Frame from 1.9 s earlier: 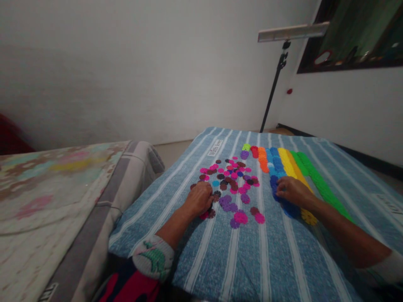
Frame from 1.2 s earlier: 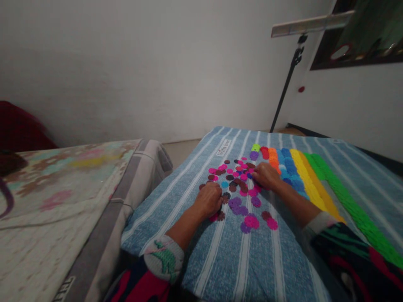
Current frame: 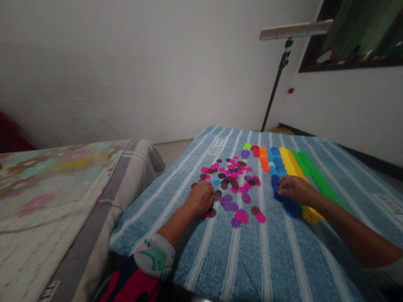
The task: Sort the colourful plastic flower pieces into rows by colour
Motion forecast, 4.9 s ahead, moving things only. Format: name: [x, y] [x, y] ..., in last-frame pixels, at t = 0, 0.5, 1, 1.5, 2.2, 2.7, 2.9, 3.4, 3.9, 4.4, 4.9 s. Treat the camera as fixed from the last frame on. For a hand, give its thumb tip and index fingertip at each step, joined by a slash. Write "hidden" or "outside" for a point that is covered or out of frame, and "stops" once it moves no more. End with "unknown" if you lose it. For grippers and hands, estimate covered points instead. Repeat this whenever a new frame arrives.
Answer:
dark blue plastic flower piece: hidden hidden hidden [229, 169] [244, 170] [275, 185] [276, 191] hidden hidden hidden hidden
right hand: [280, 192]/[280, 195] [280, 194]/[282, 197] [245, 175]/[245, 179] [232, 173]/[231, 174] [244, 168]/[248, 172] [277, 191]/[279, 194] [278, 195]/[281, 199] [260, 185]/[261, 188] [218, 167]/[218, 164] [217, 168]/[221, 166] unknown

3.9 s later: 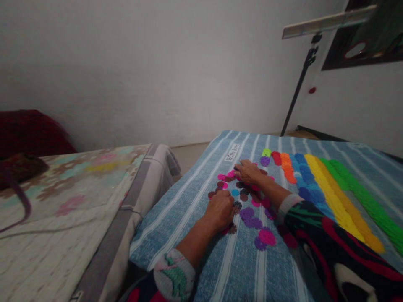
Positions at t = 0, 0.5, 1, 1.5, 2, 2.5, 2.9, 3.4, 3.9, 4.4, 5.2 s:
dark blue plastic flower piece: [237, 167] [237, 167] [237, 167] [235, 170] [283, 180] [315, 205] [313, 216] hidden hidden hidden hidden

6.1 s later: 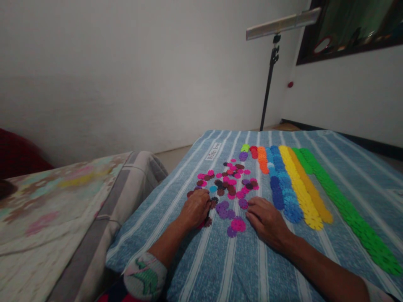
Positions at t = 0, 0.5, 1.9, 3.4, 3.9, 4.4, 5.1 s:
left hand: [209, 202]/[209, 207] [209, 202]/[210, 207] [209, 202]/[210, 207] [210, 202]/[210, 208] [212, 204]/[212, 211] [224, 214]/[222, 213] [222, 214]/[223, 212]

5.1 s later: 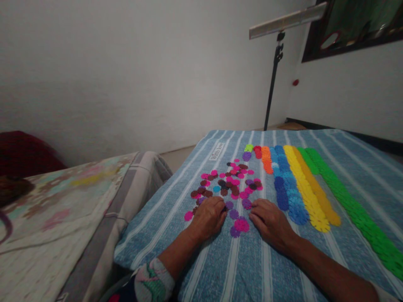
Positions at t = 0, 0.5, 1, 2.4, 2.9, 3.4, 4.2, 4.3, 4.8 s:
purple plastic flower piece: [201, 200] [201, 200] [201, 200] [201, 200] [201, 191] [206, 197] hidden hidden hidden
left hand: [225, 213]/[226, 211] [202, 196]/[206, 197] [194, 197]/[196, 199] [195, 202]/[197, 203] [196, 203]/[203, 202] [199, 201]/[204, 203] [215, 190]/[215, 190] [214, 191]/[215, 188] [212, 183]/[215, 183]

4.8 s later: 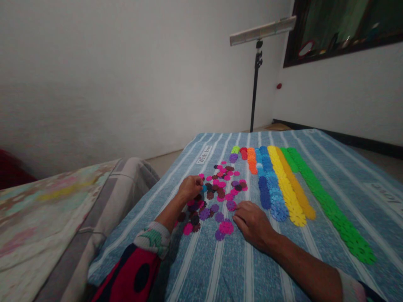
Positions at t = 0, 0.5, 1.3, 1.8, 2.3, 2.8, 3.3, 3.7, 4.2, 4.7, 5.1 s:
light blue plastic flower piece: [204, 189] [240, 180] hidden hidden hidden hidden hidden hidden hidden hidden hidden
left hand: [199, 189]/[202, 188] [234, 179]/[238, 179] [253, 170]/[258, 170] [257, 172]/[263, 173] [255, 175]/[261, 175] unknown

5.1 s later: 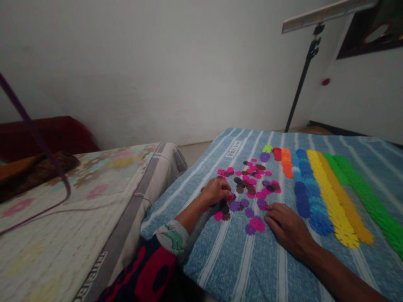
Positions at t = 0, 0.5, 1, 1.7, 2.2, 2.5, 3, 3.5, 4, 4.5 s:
magenta plastic flower piece: [232, 196] [232, 196] [232, 196] [234, 195] [247, 204] [257, 214] [258, 215] [258, 215] [261, 214] [263, 209]
left hand: [230, 194]/[230, 195] [228, 199]/[227, 199] [228, 200]/[227, 197] [236, 195]/[229, 194] [249, 208]/[244, 205] [254, 218]/[254, 215] [256, 220]/[259, 218] [257, 221]/[261, 217] [259, 218]/[262, 220] [265, 213]/[265, 215]

